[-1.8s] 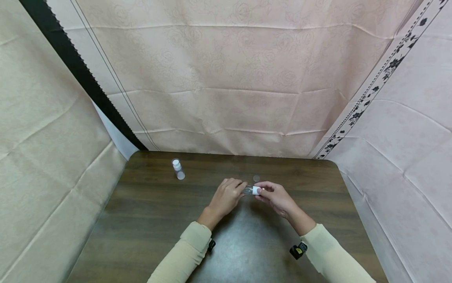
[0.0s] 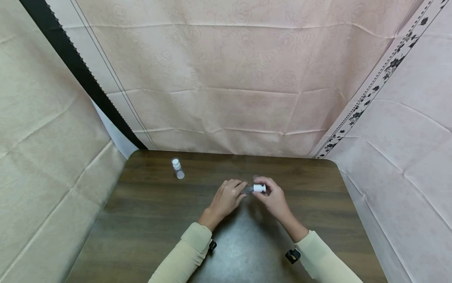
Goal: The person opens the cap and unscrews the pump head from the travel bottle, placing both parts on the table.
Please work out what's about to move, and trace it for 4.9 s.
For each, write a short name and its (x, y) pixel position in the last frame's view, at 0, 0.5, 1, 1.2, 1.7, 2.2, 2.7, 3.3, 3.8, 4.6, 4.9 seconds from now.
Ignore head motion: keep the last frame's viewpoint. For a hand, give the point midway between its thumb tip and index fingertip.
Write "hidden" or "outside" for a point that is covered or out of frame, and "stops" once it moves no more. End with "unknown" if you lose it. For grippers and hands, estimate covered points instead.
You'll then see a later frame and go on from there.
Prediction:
white pump head: (259, 188) (259, 188) (258, 187) (259, 187) (259, 186) (262, 184) (267, 182) (271, 177) (272, 175) (273, 178) (274, 180)
left hand: (245, 189) (245, 189) (245, 189) (245, 189) (246, 189) (243, 187) (240, 187) stops
right hand: (252, 187) (256, 185) (255, 188) (255, 188) (256, 186) (261, 183) (266, 181) (271, 177) stops

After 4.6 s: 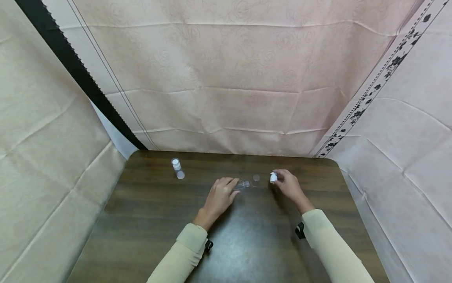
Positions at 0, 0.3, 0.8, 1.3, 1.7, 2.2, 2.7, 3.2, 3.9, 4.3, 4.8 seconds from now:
clear travel bottle: (241, 186) (241, 185) (241, 185) (240, 184) (240, 184) (239, 182) (238, 180) (237, 175) (237, 169) (237, 169) (238, 173)
left hand: (238, 186) (238, 185) (238, 185) (237, 185) (237, 184) (236, 182) (236, 179) (235, 174) (236, 169) (237, 169) (238, 173)
right hand: (272, 176) (273, 178) (272, 181) (272, 181) (272, 181) (273, 180) (274, 179) (274, 178) (271, 183) (269, 187) (269, 194)

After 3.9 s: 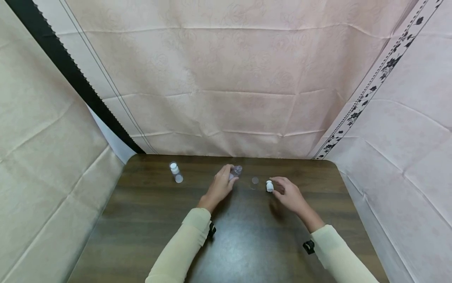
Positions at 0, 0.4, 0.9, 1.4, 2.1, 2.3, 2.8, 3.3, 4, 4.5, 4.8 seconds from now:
left hand: (235, 172) (235, 172) (237, 176) (237, 177) (235, 174) (234, 173) (229, 168) (219, 169) (196, 175) (177, 180) (171, 178)
right hand: (270, 185) (268, 190) (268, 197) (266, 199) (266, 194) (264, 191) (257, 183) (244, 179) (228, 182) (223, 186) (219, 189)

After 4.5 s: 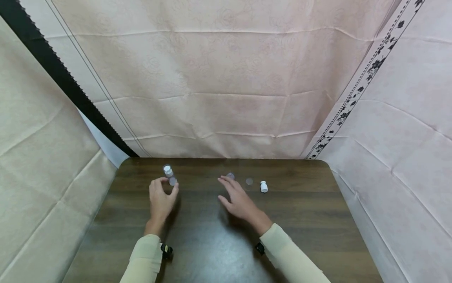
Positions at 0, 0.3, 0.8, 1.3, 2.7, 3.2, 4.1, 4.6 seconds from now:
clear travel bottle with white pump: (170, 176) (170, 176) (170, 176) (171, 177) (174, 176) (181, 176) (200, 175) (215, 177)
clear plastic cap: (167, 167) (167, 167) (167, 167) (168, 168) (174, 167) (184, 168) (207, 167) (224, 172)
left hand: (170, 182) (165, 181) (166, 177) (170, 175) (174, 175) (181, 175) (200, 175) (213, 179)
right hand: (217, 187) (213, 191) (208, 196) unknown

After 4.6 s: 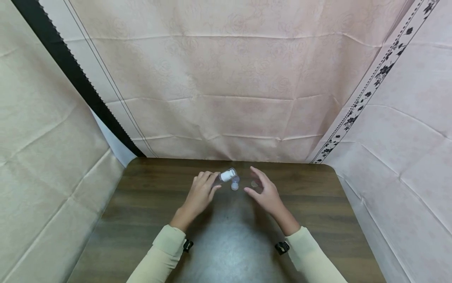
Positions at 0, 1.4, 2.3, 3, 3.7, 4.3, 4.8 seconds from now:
clear travel bottle with white pump: (221, 178) (241, 186) (243, 189) (245, 192) stops
clear plastic cap: (230, 174) (252, 186) (254, 190) (256, 192) stops
left hand: (219, 180) (235, 185) (239, 190) (240, 190) (241, 191) (241, 193) (241, 195)
right hand: (246, 178) (246, 186) (247, 189) (250, 191) (250, 191) stops

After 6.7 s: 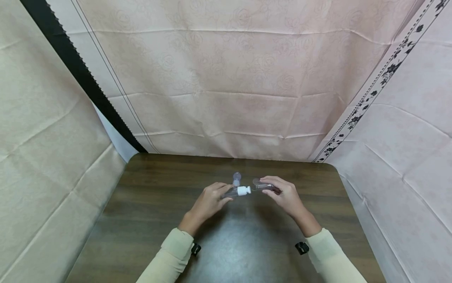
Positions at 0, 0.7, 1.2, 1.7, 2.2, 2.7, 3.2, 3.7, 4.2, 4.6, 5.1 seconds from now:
clear travel bottle with white pump: (234, 192) (234, 192) (232, 191) (232, 191) (232, 191) (231, 191) (231, 191) (232, 192) (237, 191) (241, 191) (245, 192)
clear plastic cap: (263, 186) (259, 188) (256, 192) (254, 194) (253, 195) (252, 196) (254, 196) (254, 196) (254, 196) (254, 196) hidden
left hand: (232, 193) (231, 192) (230, 192) (229, 192) (229, 193) (229, 193) (228, 193) (229, 193) (234, 192) (238, 192) (241, 192)
right hand: (260, 187) (256, 189) (253, 194) (252, 199) (250, 200) (248, 200) (249, 198) (253, 193) (257, 185) (257, 183) (251, 188)

